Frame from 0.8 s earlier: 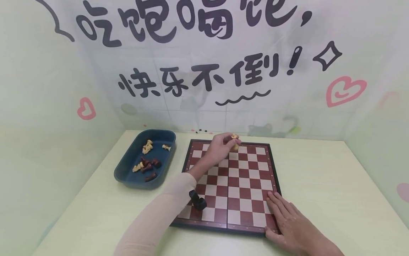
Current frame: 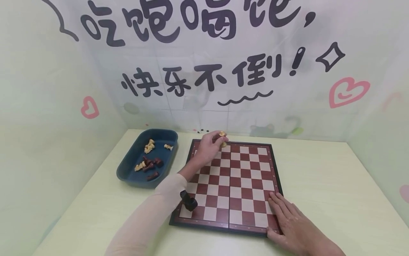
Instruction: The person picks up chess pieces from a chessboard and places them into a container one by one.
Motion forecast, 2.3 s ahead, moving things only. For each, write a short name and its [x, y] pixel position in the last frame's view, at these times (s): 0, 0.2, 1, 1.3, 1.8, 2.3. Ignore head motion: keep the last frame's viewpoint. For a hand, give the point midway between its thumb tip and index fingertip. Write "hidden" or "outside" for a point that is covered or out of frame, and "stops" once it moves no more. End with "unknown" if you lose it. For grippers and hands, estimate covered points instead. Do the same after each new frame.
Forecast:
cream chess piece: [223, 138] [219, 138] [204, 136] [192, 135] [176, 134] [161, 135]
left hand: [221, 137] [217, 137] [202, 136] [191, 134] [175, 134] [161, 135]

